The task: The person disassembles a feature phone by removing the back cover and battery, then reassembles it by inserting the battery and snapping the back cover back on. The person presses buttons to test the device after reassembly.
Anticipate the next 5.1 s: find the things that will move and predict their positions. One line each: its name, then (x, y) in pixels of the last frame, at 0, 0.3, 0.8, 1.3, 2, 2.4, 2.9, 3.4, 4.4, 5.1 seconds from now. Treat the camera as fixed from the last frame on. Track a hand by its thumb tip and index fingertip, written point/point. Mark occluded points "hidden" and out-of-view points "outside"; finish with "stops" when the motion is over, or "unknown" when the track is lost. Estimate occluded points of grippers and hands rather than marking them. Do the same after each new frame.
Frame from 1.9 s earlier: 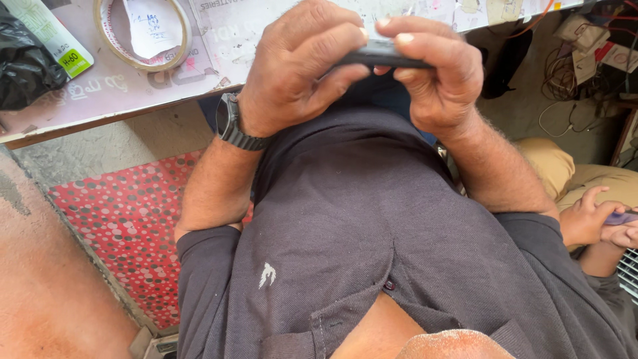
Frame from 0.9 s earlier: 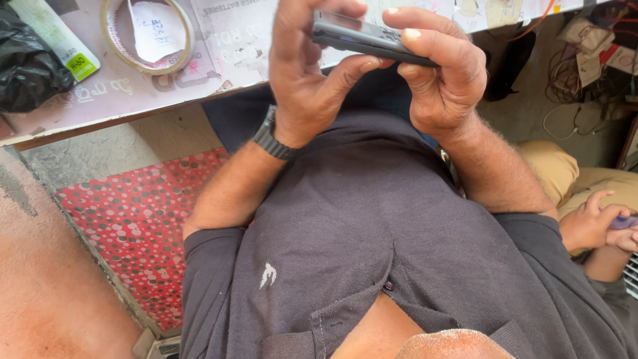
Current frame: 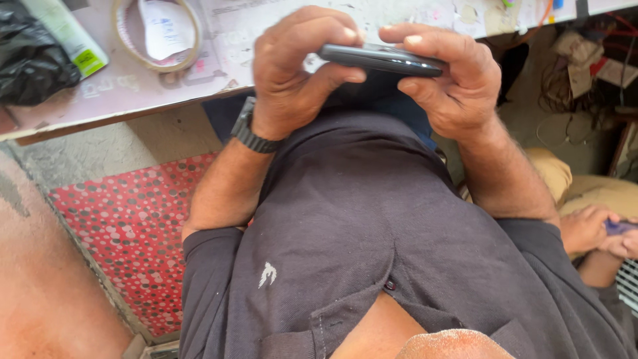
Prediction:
dark grey feature phone: (383, 59) (381, 66) (392, 66) (390, 70) (392, 72) (392, 73) (390, 76) (393, 52) (392, 71) (389, 75)
left hand: (368, 75)/(346, 34) (364, 85)/(341, 51) (370, 86)/(376, 55) (377, 93)/(383, 64) (385, 92)/(388, 67) (385, 92)/(386, 68) (383, 92)/(385, 67) (384, 87)/outside (375, 106)/(374, 47) (375, 102)/(363, 70)
right hand: (403, 87)/(411, 44) (408, 93)/(419, 52) (407, 89)/(419, 56) (400, 93)/(412, 64) (391, 98)/(403, 66) (390, 99)/(405, 67) (390, 98)/(403, 68) (393, 88)/(422, 66) (409, 98)/(433, 67) (394, 101)/(417, 63)

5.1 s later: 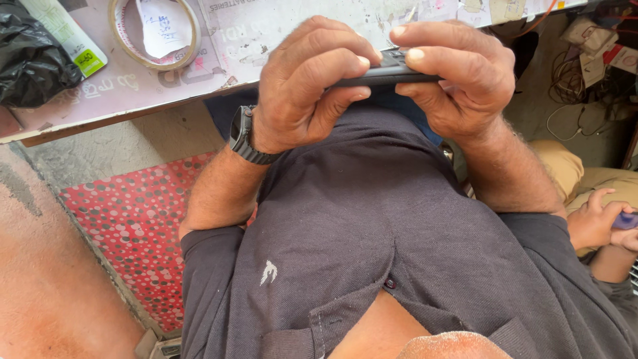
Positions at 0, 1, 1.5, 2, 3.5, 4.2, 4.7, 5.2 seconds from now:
dark grey feature phone: (389, 69) (385, 52) (396, 48) (403, 42) (387, 39) (382, 66) (386, 71) (385, 75)
left hand: (375, 97)/(361, 64) (363, 89)/(348, 1) (376, 84)/(358, 5) (387, 81)/outside (374, 50)/(373, 7) (376, 74)/(373, 43) (379, 82)/(380, 54) (363, 72)/(377, 53)
right hand: (395, 95)/(418, 56) (378, 100)/(396, 67) (401, 82)/(414, 46) (413, 77)/(411, 39) (403, 70)/(395, 26) (393, 70)/(403, 50) (389, 80)/(402, 61) (385, 80)/(398, 64)

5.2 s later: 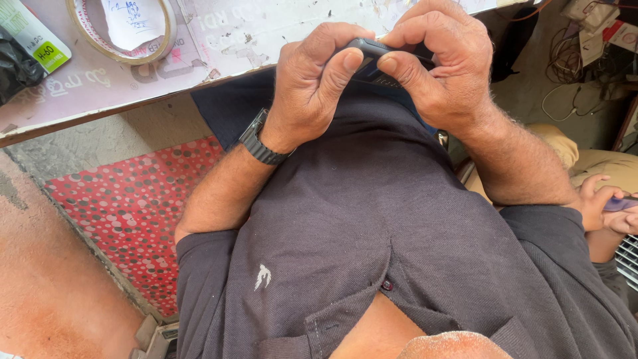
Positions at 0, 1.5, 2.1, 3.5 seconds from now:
dark grey feature phone: (379, 62) (360, 49) (365, 46) (387, 17)
left hand: (355, 60)/(370, 38) (315, 25)/(329, 17) (301, 8)/(332, 13) (346, 43)/outside
right hand: (379, 67)/(393, 49) (398, 50)/(385, 29) (369, 91)/(371, 70) (384, 70)/(411, 38)

